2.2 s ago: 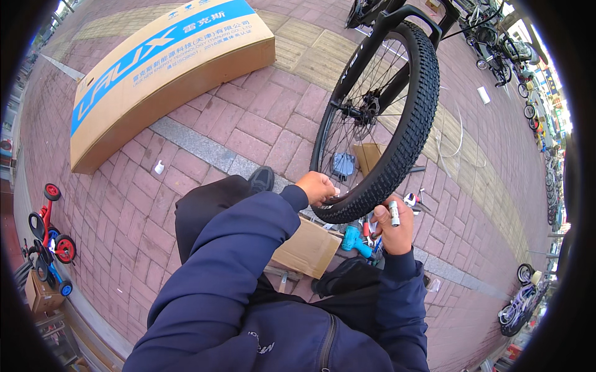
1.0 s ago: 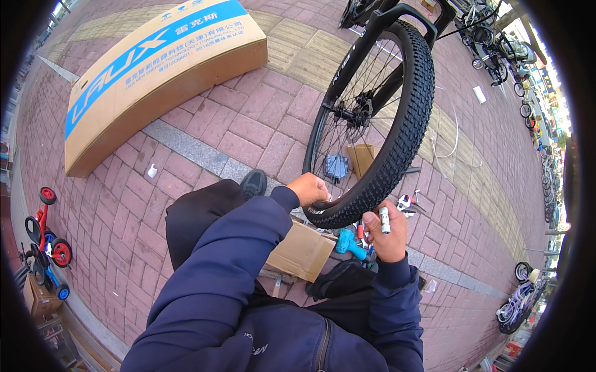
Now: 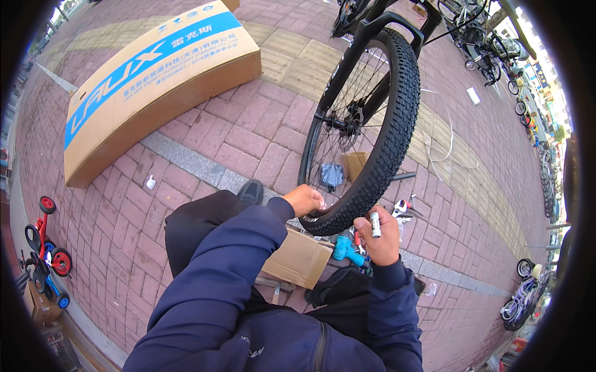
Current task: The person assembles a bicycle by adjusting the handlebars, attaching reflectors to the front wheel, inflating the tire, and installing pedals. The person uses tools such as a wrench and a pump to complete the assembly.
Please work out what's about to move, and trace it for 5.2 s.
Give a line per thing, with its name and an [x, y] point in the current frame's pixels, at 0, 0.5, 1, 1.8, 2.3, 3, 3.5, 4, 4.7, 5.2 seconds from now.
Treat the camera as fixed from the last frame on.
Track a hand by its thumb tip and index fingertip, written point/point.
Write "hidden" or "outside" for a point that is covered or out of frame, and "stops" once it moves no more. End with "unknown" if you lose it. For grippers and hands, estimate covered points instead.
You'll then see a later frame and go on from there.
black mountain bicycle: [374, 71] [387, 38] [368, 28] [375, 24] [371, 4] outside [118, 94] [113, 149] [118, 160] [119, 143]
silver pump nozzle: [375, 225] [358, 221] [369, 218] hidden hidden hidden hidden hidden hidden hidden
left hand: [323, 205]/[320, 208] [383, 162]/[357, 110] [291, 108]/[271, 91] [296, 127]/[273, 111] [244, 136]/[230, 115] [173, 233]/[172, 225] [111, 85]/[110, 78] [69, 186]/[86, 153] [60, 187]/[70, 169] [69, 158]/[84, 141]
right hand: [353, 220]/[364, 223] [343, 219]/[347, 203] [356, 218]/[360, 207] [457, 171]/[469, 165] unknown

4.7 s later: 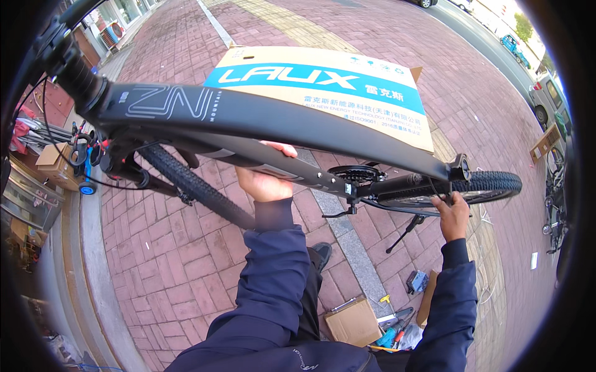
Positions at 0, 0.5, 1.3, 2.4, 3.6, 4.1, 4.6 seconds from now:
black mountain bicycle: [298, 167] [308, 150] [310, 146] [318, 162] stops
small brown cardboard box: [354, 324] [354, 324] [354, 324] [348, 325] [421, 328] [439, 319] [456, 277]
left hand: [238, 149]/[272, 147] [264, 128]/[298, 132] [24, 119]/[15, 132] [372, 324]/[385, 306] [406, 326]/[429, 291] [412, 307]/[426, 287] [405, 296]/[418, 273]
right hand: [436, 199]/[446, 204] [442, 221]/[450, 227] [432, 217]/[445, 213] [359, 335]/[367, 339] [417, 353]/[420, 350] [425, 358]/[465, 331] [444, 332]/[456, 294]

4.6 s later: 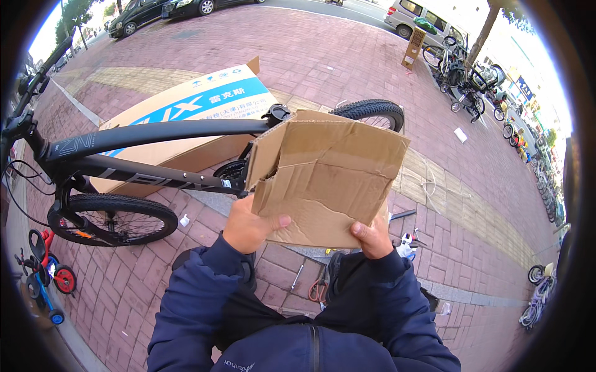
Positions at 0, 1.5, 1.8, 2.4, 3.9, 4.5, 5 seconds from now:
small brown cardboard box: [324, 179] [307, 203] [301, 201] [319, 201] [287, 219] [298, 234] [313, 218]
orange-handled scissors: [319, 286] [319, 286] [319, 286] [317, 287] [314, 253] [346, 261] [350, 256]
left hand: [289, 220]/[289, 198] [281, 229]/[280, 192] [272, 230]/[274, 193] [286, 224]/[288, 191] [289, 230]/[279, 212] [286, 211]/[282, 213] [306, 238]/[289, 224]
right hand: [357, 225]/[351, 194] [322, 234]/[325, 230] [317, 284]/[325, 286] [311, 294]/[317, 296] [319, 280]/[323, 281] [342, 246]/[341, 248] [349, 240]/[338, 234]

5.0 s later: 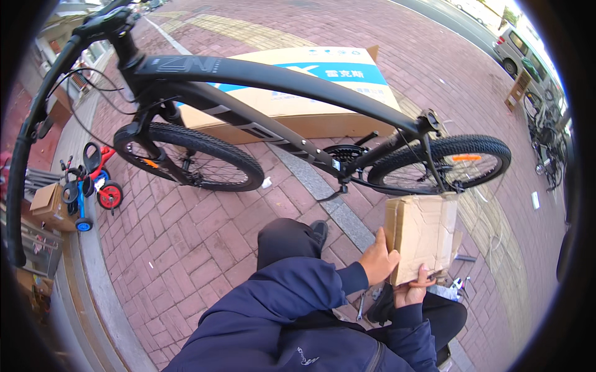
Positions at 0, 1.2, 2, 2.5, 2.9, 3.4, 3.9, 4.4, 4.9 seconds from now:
small brown cardboard box: [422, 237] [396, 239] [396, 243] [390, 238] [388, 243] [386, 244] [378, 243] [402, 250] [396, 255]
orange-handled scissors: [421, 283] [407, 287] [401, 285] [395, 288] [393, 287] [384, 299] [356, 289] stops
left hand: [394, 249]/[380, 228] [387, 241]/[373, 237] [386, 243]/[375, 240] [381, 238]/[370, 240] [382, 240]/[371, 242] [377, 241]/[366, 242] [370, 245]/[364, 244] [386, 260]/[396, 256] [379, 259]/[390, 251]
right hand: [425, 266]/[416, 255] [413, 294]/[430, 287] [403, 292]/[422, 281] [397, 294]/[413, 288] [396, 292]/[415, 283] [389, 307]/[399, 306] [374, 287]/[384, 280] [395, 260]/[432, 241] [405, 259]/[427, 241]

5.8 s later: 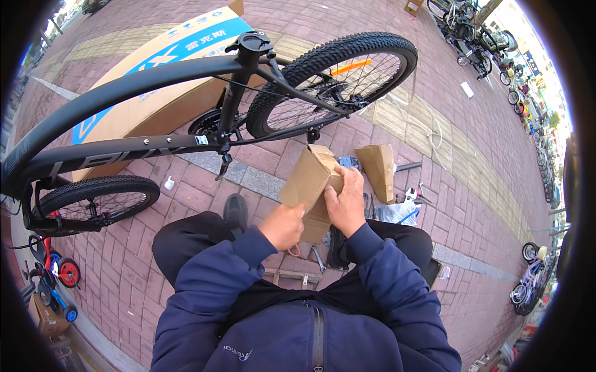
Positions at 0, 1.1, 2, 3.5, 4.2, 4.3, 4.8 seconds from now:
small brown cardboard box: [312, 191] [304, 219] [316, 209] [314, 197] [428, 168] [433, 168] [425, 182]
left hand: [300, 223]/[302, 208] [295, 216]/[298, 193] [295, 212]/[289, 180] [261, 174]/[249, 179] [273, 207]/[260, 187] [278, 211]/[266, 192] [300, 223]/[290, 203]
right hand: [328, 191]/[340, 167] [308, 212]/[314, 206] [313, 230]/[311, 223] [387, 164]/[391, 162] [483, 191]/[484, 198] [484, 199]/[478, 204] [435, 220]/[426, 227]

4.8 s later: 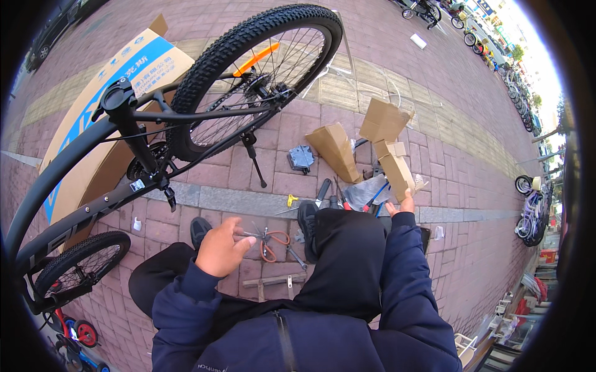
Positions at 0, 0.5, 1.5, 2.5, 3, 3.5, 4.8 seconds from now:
small brown cardboard box: [391, 149] [373, 138] [378, 147] stops
pedals in a plastic bag: [300, 158] [300, 158] [290, 172] [226, 194] [219, 190] [221, 193] [227, 198]
left hand: [250, 241]/[238, 221] outside/[353, 365] [242, 235]/[233, 205] [230, 208]/[214, 188] [219, 203]/[204, 185] [220, 207]/[203, 187] [221, 210]/[214, 192]
right hand: [411, 188]/[403, 195] [374, 153]/[370, 158] [284, 181]/[297, 173] [243, 215]/[242, 161] [238, 205]/[241, 191] [252, 192]/[257, 189] [253, 185]/[255, 182]

